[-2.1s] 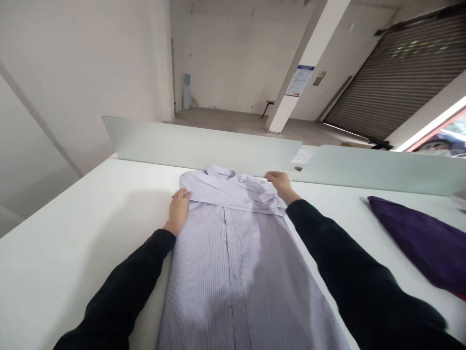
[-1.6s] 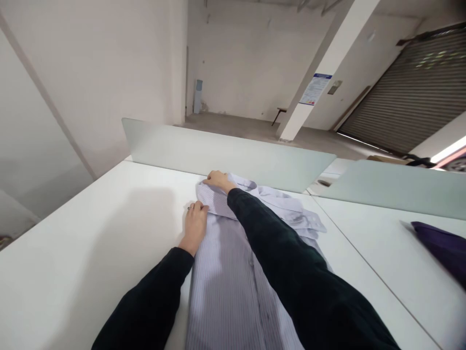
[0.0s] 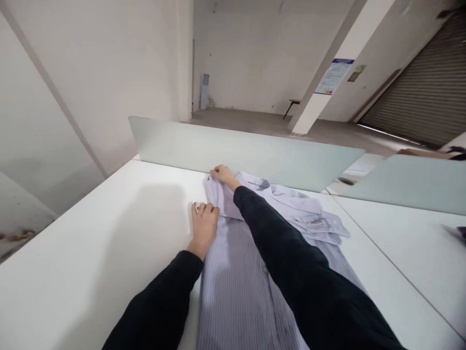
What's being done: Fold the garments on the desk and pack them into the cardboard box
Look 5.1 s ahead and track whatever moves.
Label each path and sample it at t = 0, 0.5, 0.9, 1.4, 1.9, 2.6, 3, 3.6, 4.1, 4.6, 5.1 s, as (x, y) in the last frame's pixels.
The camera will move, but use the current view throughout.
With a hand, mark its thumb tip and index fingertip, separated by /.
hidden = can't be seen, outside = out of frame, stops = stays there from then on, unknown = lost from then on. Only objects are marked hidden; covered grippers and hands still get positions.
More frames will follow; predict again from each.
lavender striped button-up shirt: (255, 262) (252, 262) (261, 264) (263, 265) (257, 262) (251, 258) (250, 255) (248, 253) (250, 253) (258, 254) (256, 252)
left hand: (213, 213)/(217, 214) (215, 213)/(218, 216) (215, 213)/(215, 214) (214, 211)/(215, 212) (224, 211)/(222, 211) (214, 177)/(210, 172) (214, 172)/(208, 169) (204, 172)/(200, 171) (228, 184)/(224, 176) (257, 215)/(258, 208) (251, 214)/(253, 217)
right hand: (212, 172)/(212, 174) (214, 171)/(213, 172) (242, 177)/(238, 179) (310, 199)/(306, 198) (319, 205)/(316, 205) (334, 207)/(327, 201) (333, 197)/(327, 189) (325, 197)/(322, 193) (304, 196)/(300, 191) (278, 180)/(269, 175) (260, 176)/(258, 174)

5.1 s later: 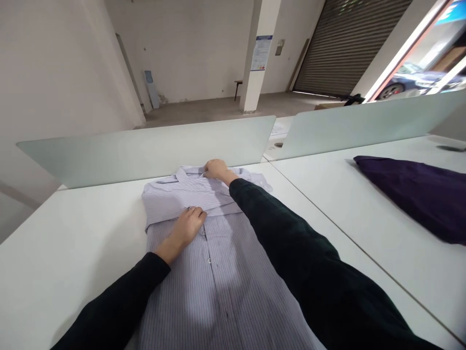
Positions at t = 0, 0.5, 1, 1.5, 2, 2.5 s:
lavender striped button-up shirt: (213, 253) (213, 253) (212, 253) (212, 254) (217, 263) (230, 305)
left hand: (198, 216)/(203, 218) (201, 219)/(205, 217) (165, 214)/(170, 209) (151, 214)/(158, 212) (154, 228)/(163, 225) outside
right hand: (204, 175)/(204, 172) (189, 174)/(190, 177) (227, 187)/(224, 185) (254, 186)/(249, 189) (260, 198)/(253, 200) outside

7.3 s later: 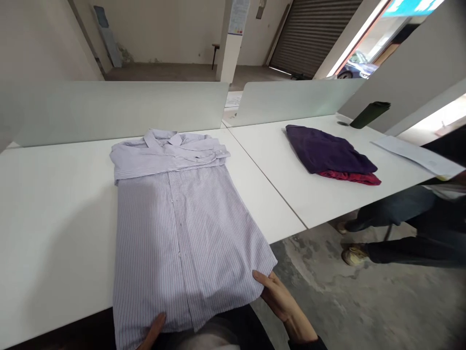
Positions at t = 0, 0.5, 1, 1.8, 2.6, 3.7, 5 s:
lavender striped button-up shirt: (178, 219) (183, 228) (178, 199) (175, 174) (178, 175) (178, 179) (165, 190)
right hand: (255, 269)/(245, 254) (277, 281)/(254, 263) (243, 184)/(228, 200) (189, 139)/(188, 142) (226, 177)/(228, 179) (229, 177)/(233, 184) (145, 173)/(136, 169)

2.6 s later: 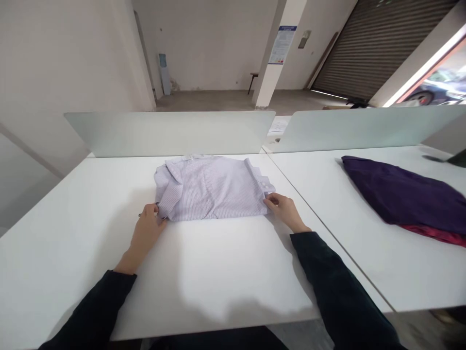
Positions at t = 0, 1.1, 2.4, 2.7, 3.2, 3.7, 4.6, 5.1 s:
lavender striped button-up shirt: (213, 191) (212, 195) (196, 203) (192, 207) (199, 207) (200, 202) (207, 208) (208, 208)
left hand: (163, 219)/(158, 213) (145, 210)/(146, 205) (145, 214)/(147, 214) (145, 217)/(147, 214) (144, 219)/(139, 211) (145, 220)/(138, 212) (156, 224)/(154, 221) (157, 226)/(151, 216)
right hand: (265, 200)/(267, 203) (268, 201)/(272, 209) (179, 182)/(171, 177) (168, 173)/(167, 175) (173, 179)/(172, 181) (272, 204)/(273, 213) (271, 216)/(273, 220) (267, 197)/(276, 194)

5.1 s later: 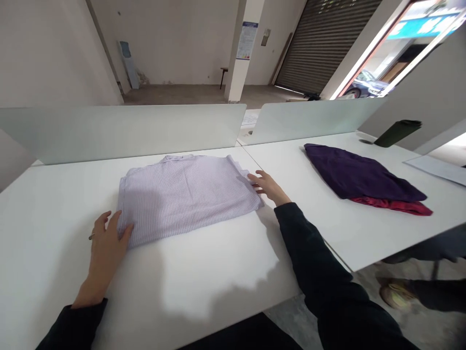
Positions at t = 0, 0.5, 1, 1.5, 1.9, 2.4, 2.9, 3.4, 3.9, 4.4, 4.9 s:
lavender striped button-up shirt: (188, 194) (188, 196) (190, 199) (194, 205) (191, 205) (147, 220) (136, 226) (140, 229) (132, 234) (139, 237) (153, 238)
left hand: (130, 223)/(121, 213) (151, 234)/(152, 221) (192, 225)/(193, 212) (201, 184)/(190, 178) (202, 199)/(196, 189) (96, 242)/(127, 234) (128, 250)/(129, 240) (118, 262)/(124, 257) (106, 274)/(103, 261) (113, 274)/(110, 283) (172, 273)/(174, 266)
right hand: (247, 175)/(255, 172) (238, 173)/(236, 182) (239, 183)/(248, 172) (241, 186)/(247, 178) (238, 183)/(240, 180) (114, 215)/(111, 191) (155, 243)/(151, 235) (154, 234)/(153, 238) (180, 236)/(185, 241) (195, 249)/(194, 252) (208, 260)/(215, 267)

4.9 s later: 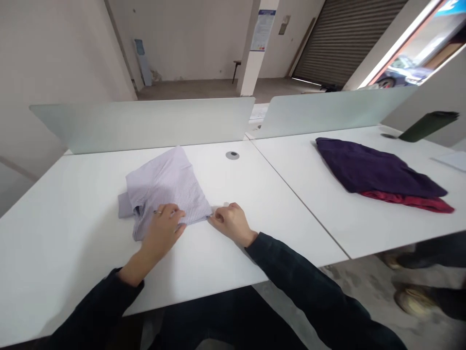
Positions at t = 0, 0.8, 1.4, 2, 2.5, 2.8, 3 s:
lavender striped button-up shirt: (165, 192) (165, 193) (168, 196) (175, 200) (175, 208) stops
left hand: (181, 223)/(183, 218) (199, 211)/(200, 213) (193, 216)/(199, 212) (193, 225)/(198, 223) (204, 253)/(207, 235) (219, 264)/(213, 236) (218, 274)/(214, 247)
right hand: (213, 217)/(219, 223) (202, 217)/(213, 222) (208, 216)/(212, 214) (224, 220)/(224, 224) (211, 214)/(203, 208) (186, 190)/(184, 178) (191, 182)/(190, 180)

